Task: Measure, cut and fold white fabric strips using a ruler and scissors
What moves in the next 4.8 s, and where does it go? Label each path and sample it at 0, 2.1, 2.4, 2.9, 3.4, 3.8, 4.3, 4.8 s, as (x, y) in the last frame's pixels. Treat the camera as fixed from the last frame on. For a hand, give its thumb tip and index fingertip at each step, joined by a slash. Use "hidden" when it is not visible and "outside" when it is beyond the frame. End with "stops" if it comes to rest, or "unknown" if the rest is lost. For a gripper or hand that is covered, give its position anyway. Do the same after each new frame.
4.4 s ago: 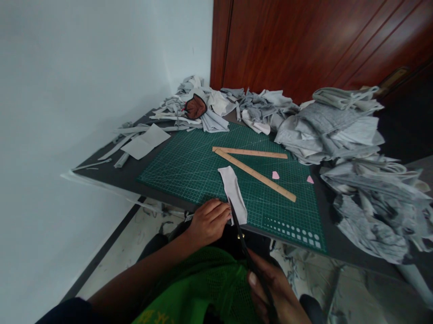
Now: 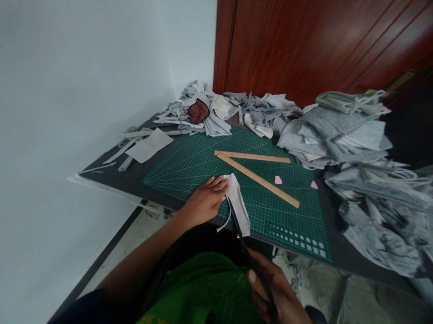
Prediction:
white fabric strip: (238, 204) (239, 213) stops
left hand: (222, 196)/(231, 187) (226, 208)/(230, 210) (226, 209)/(230, 210) (226, 209)/(231, 209) (226, 206)/(227, 206) (223, 202)/(231, 193) (227, 201)/(230, 191) (227, 202)/(230, 188)

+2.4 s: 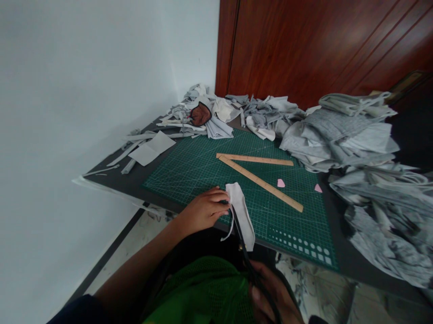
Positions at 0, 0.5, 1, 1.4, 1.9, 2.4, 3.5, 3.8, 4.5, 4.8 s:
black scissors: (245, 255) (244, 251) (243, 247) (243, 246) (243, 248) (244, 247) (245, 248) (245, 248) (240, 240) (240, 238)
thin white fabric trimming: (231, 229) (231, 227) (231, 227) (231, 226) (231, 227) (231, 227) (231, 227) (229, 226) (228, 220) (229, 220)
left hand: (228, 212)/(232, 214) (228, 213)/(233, 212) (228, 210)/(229, 209) (225, 205)/(233, 196) (229, 204)/(232, 194) (229, 205)/(232, 191) (228, 205)/(231, 191) (228, 206)/(229, 200) stops
right hand: (253, 287)/(243, 267) (252, 276)/(242, 260) (248, 267)/(239, 254) (248, 268)/(239, 255) (248, 270)/(239, 256) (248, 271)/(240, 255) (252, 271)/(241, 257) (255, 272)/(245, 257) (243, 260)/(237, 248) (240, 255)/(235, 244)

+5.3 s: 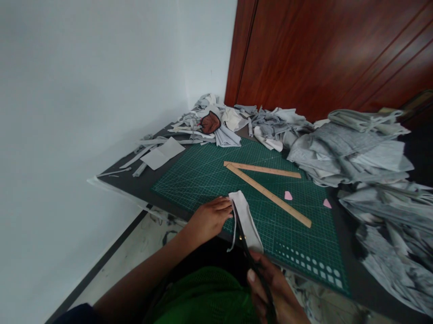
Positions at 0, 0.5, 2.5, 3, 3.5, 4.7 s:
black scissors: (246, 249) (246, 251) hidden hidden (255, 273) (246, 255)
white fabric strip: (248, 222) (248, 222) (252, 230) (253, 239) (252, 238) (250, 233)
left hand: (232, 216)/(237, 212) (231, 212)/(232, 196) (234, 218)/(241, 203) (237, 233)/(243, 219) (236, 227)/(240, 217) (232, 214)/(236, 212)

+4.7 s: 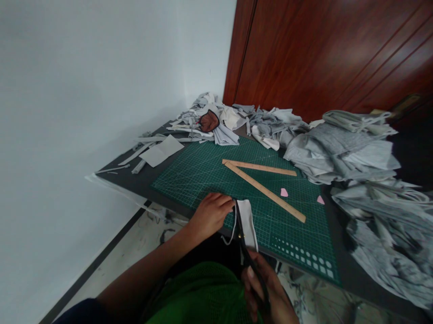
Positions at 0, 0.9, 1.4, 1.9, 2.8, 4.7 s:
black scissors: (244, 248) (247, 249) (248, 250) (248, 250) (248, 249) (248, 221)
thin white fabric trimming: (233, 229) (234, 225) (233, 225) (232, 226) (231, 225) (99, 229)
left hand: (230, 210)/(234, 208) (229, 207)/(233, 209) (226, 207)/(231, 211) (225, 207)/(231, 211) (223, 207)/(230, 212) (95, 221)/(97, 217)
right hand: (248, 265)/(239, 254) (254, 266)/(241, 255) (252, 266)/(245, 253) (253, 266)/(245, 251) (251, 267)/(243, 251) (250, 229)/(241, 229)

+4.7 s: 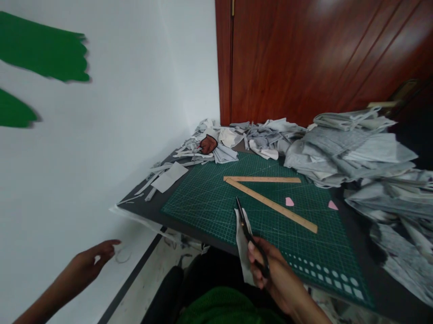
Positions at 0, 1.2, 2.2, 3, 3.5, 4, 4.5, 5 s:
black scissors: (248, 236) (323, 208) (325, 213) stops
white fabric strip: (243, 245) (259, 221) (255, 219) (251, 216) (251, 216) (248, 213) stops
wooden ruler: (271, 204) (271, 204) (270, 206) (269, 225) (272, 230) (275, 231) (276, 233) (277, 234)
left hand: (119, 248)/(120, 244) (256, 237)/(262, 229) (265, 252)/(258, 228) (273, 261)/(255, 227) (272, 259)/(254, 220) (273, 261)/(255, 222) (267, 254)/(251, 221) (223, 212)/(232, 211)
right hand: (250, 244)/(247, 245) (336, 230)/(324, 216) (288, 217)/(284, 207) (289, 232)/(287, 235) (289, 234)/(281, 234) (266, 230)/(253, 220) (269, 228)/(254, 224) (269, 229)/(254, 225)

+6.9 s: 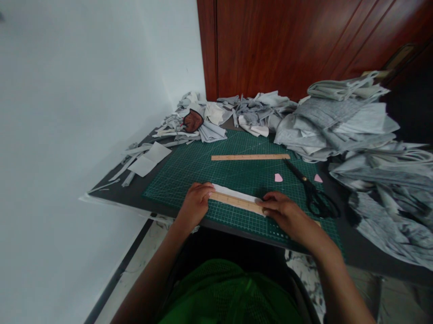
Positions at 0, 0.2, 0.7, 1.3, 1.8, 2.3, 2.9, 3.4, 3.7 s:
left hand: (208, 192)/(217, 192) (208, 193)/(217, 192) (208, 192)/(217, 191) (205, 192)/(215, 190) (206, 192)/(216, 192) (208, 192)/(216, 192) (205, 194)/(217, 191) (248, 224)/(251, 204) (244, 219)/(249, 202)

